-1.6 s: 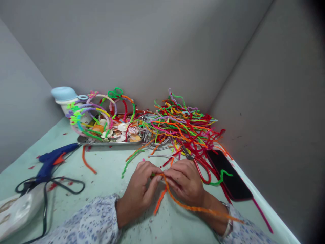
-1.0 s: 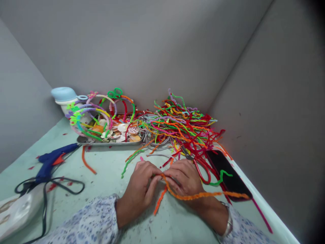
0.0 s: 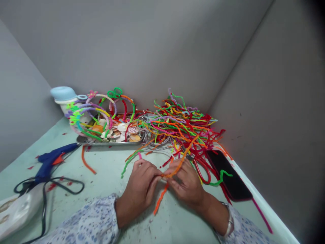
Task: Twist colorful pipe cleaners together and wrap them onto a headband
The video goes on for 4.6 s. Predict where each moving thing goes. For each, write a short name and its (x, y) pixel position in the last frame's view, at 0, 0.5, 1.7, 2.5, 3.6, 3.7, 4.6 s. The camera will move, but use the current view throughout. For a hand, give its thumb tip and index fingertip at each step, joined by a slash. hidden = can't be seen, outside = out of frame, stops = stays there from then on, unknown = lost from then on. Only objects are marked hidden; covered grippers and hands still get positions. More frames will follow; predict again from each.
long orange pipe cleaner: (182, 161) (173, 157) (169, 159) (165, 156) (163, 156) (163, 156) (160, 156)

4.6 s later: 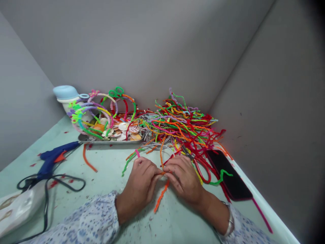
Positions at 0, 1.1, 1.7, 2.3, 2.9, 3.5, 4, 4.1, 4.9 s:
long orange pipe cleaner: (161, 155) (163, 157) (163, 157) (163, 157) (165, 183) (168, 166) (188, 192) (190, 196) (190, 209)
partly wrapped headband: (162, 173) (162, 175) (162, 174) (160, 169) (168, 179) (152, 163) (158, 172) stops
left hand: (158, 174)/(163, 176) (158, 177)/(164, 180) (158, 176)/(164, 178) (156, 175)/(162, 171) (161, 183)/(169, 180) (151, 166)/(154, 163) (155, 173)/(160, 174) (156, 174)/(160, 177) (158, 173)/(162, 176)
right hand: (167, 172)/(165, 171) (168, 175)/(165, 176) (168, 174)/(166, 177) (171, 173)/(168, 163) (170, 179)/(163, 164) (161, 189)/(155, 182) (165, 180)/(167, 172) (164, 182)/(166, 176) (171, 177)/(167, 176)

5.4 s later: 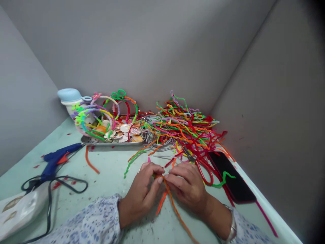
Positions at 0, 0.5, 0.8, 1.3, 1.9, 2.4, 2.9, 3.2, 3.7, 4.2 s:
long orange pipe cleaner: (177, 213) (174, 213) (190, 212) (189, 163) (182, 156) (177, 157) (172, 155) (171, 154) (169, 153) (167, 153)
right hand: (170, 180)/(166, 178) (168, 180)/(167, 178) (170, 180)/(168, 178) (168, 179)/(168, 177) (170, 175)/(169, 177) (169, 174)/(169, 178) (170, 172)/(172, 181) (170, 172)/(171, 181) (170, 179)/(170, 178) (169, 176)/(167, 174)

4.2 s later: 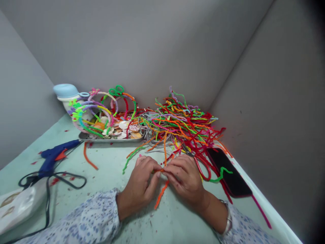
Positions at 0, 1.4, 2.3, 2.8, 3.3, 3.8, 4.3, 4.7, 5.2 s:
long orange pipe cleaner: (165, 149) (158, 153) (165, 150) (165, 150) (168, 152) (169, 153) (169, 154) (166, 158) (171, 161)
partly wrapped headband: (161, 170) (161, 170) (158, 155) (159, 154) (159, 156) (159, 157) (159, 158) (162, 155) (162, 162)
left hand: (159, 173)/(163, 174) (157, 173)/(165, 173) (147, 154)/(144, 141) (162, 155)/(163, 160) (161, 158)/(161, 165) (160, 159)/(160, 166) (161, 160)/(159, 167) (151, 156)/(155, 153) (156, 162)/(160, 162)
right hand: (167, 172)/(165, 170) (167, 170)/(165, 169) (175, 161)/(171, 160) (169, 164)/(164, 165) (168, 166)/(163, 167) (169, 166)/(164, 165) (170, 166)/(164, 165) (175, 160)/(170, 157) (178, 167)/(179, 158)

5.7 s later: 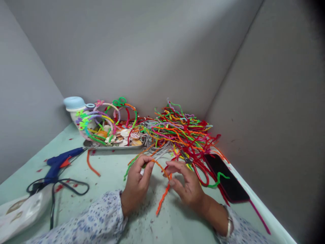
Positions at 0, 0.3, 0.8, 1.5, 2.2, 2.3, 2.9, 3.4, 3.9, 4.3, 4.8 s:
long orange pipe cleaner: (166, 174) (171, 185) (174, 192) (168, 201) (173, 205) (177, 204) (195, 194) (187, 163) (185, 161) (177, 154) (171, 154)
partly wrapped headband: (158, 165) (159, 167) (163, 172) stops
left hand: (152, 163)/(154, 163) (154, 165)/(157, 167) (161, 173)/(164, 177) (161, 173)/(163, 176) (162, 173)/(164, 175) (162, 173)/(165, 175) (163, 174)/(166, 177) stops
right hand: (170, 180)/(168, 163) (170, 171)/(165, 167) (172, 176)/(168, 174) (168, 176)/(166, 173) (170, 175)/(166, 172) (170, 175)/(166, 172) (171, 175)/(168, 172) (169, 173)/(167, 174) (169, 172)/(167, 174) (169, 170)/(170, 175) (168, 169)/(169, 177)

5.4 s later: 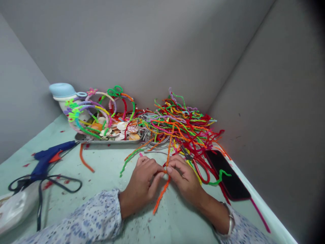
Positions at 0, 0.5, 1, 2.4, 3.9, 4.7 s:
long orange pipe cleaner: (170, 147) (166, 145) (166, 145) (161, 151) (164, 157) (165, 156)
partly wrapped headband: (164, 169) (163, 169) (162, 169) (162, 168) (163, 170) (160, 163)
left hand: (162, 174)/(165, 177) (160, 171)/(162, 176) (161, 171)/(164, 174) (159, 169)/(164, 172) (160, 173)/(166, 174) (154, 166)/(160, 162)
right hand: (168, 167)/(169, 174) (168, 173)/(167, 170) (167, 171)/(164, 167) (168, 169)/(165, 167) (169, 170)/(167, 174) (180, 168)/(175, 167)

